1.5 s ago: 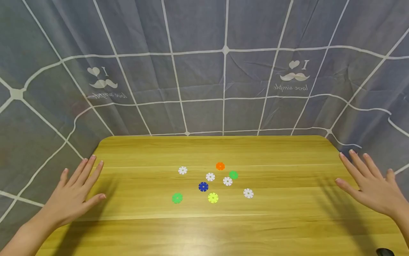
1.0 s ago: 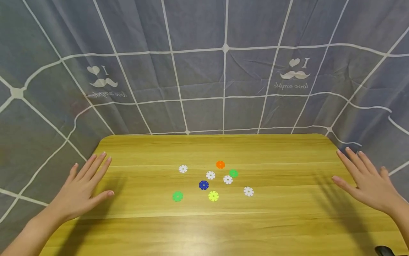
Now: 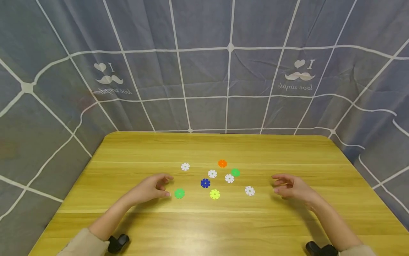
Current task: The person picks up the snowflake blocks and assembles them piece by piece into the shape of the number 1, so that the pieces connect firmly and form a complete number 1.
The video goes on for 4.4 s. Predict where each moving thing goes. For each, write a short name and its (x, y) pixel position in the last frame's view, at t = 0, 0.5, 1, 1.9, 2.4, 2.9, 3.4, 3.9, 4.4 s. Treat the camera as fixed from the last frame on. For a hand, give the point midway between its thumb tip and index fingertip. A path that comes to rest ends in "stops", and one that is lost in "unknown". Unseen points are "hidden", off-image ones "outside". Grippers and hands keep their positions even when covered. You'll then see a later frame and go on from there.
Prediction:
green snowflake block: (180, 193) (180, 193) (180, 192) (181, 192) (187, 189) (205, 190) (214, 191) (216, 191) (215, 195)
white snowflake block: (250, 191) (250, 191) (249, 190) (247, 194) (241, 189) (231, 185) (225, 188) (226, 187) (222, 189)
left hand: (170, 188) (180, 194) (178, 196) (181, 195) (187, 190) (204, 190) (214, 190) stops
right hand: (272, 184) (253, 187) (248, 190) (248, 194) (242, 191) (230, 187) (223, 188) (223, 189) (222, 193)

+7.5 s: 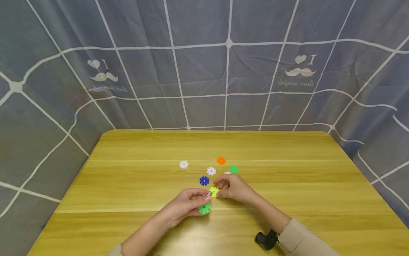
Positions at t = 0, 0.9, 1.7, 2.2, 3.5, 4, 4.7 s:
green snowflake block: (204, 208) (204, 208) (205, 207) (205, 208) (210, 200) (211, 201) (209, 204)
yellow snowflake block: (214, 191) (217, 193) (215, 185) (212, 189) (211, 183) (212, 183) (214, 187)
left hand: (208, 197) (207, 196) (208, 196) (208, 197) (211, 188) stops
right hand: (213, 192) (214, 191) (212, 182) (209, 186) (209, 178) (210, 179) (212, 183)

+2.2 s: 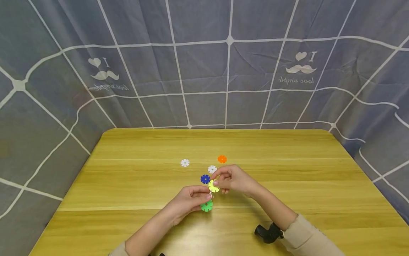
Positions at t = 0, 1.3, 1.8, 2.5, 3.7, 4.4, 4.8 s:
green snowflake block: (206, 206) (211, 198) (212, 198) (210, 202) (208, 206) stops
left hand: (209, 195) (213, 186) (212, 187) (212, 185) (209, 187) stops
right hand: (210, 184) (210, 176) (211, 177) (213, 181) (217, 182) (233, 173) (236, 168)

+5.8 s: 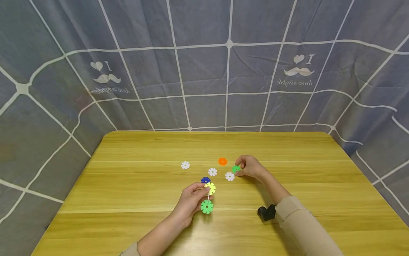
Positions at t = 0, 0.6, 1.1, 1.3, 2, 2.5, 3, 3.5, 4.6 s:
green snowflake block: (236, 169) (239, 168) (238, 171) (236, 173) (222, 176) (216, 180) (215, 183) (213, 183) (211, 184)
right hand: (234, 171) (237, 169) (236, 170) (234, 172) (220, 175) (214, 178) (213, 180) (212, 179) (207, 179)

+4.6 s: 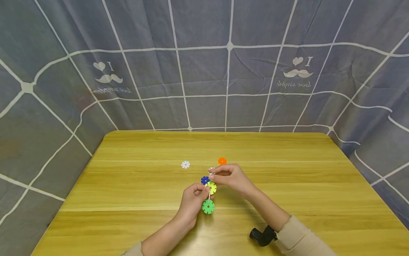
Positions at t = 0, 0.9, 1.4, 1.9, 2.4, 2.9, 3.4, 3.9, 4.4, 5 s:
left hand: (208, 190) (209, 193) (208, 192) (208, 192) (211, 186) (211, 182) stops
right hand: (207, 176) (208, 179) (209, 178) (208, 179) (212, 174) (211, 175) (210, 176) (217, 174) (229, 169) (226, 177)

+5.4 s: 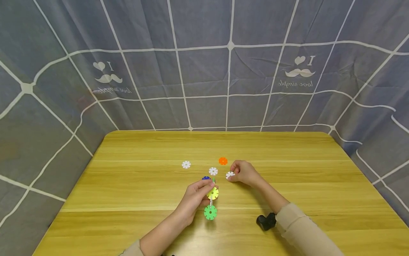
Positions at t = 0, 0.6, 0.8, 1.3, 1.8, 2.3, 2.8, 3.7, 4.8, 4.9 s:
white snowflake block: (230, 175) (223, 174) (220, 173) (215, 173) (214, 174) (214, 174) (214, 176) (212, 178) stops
right hand: (228, 177) (220, 173) (217, 172) (214, 172) (213, 173) (213, 174) (214, 175) (213, 176) (225, 161) (225, 160)

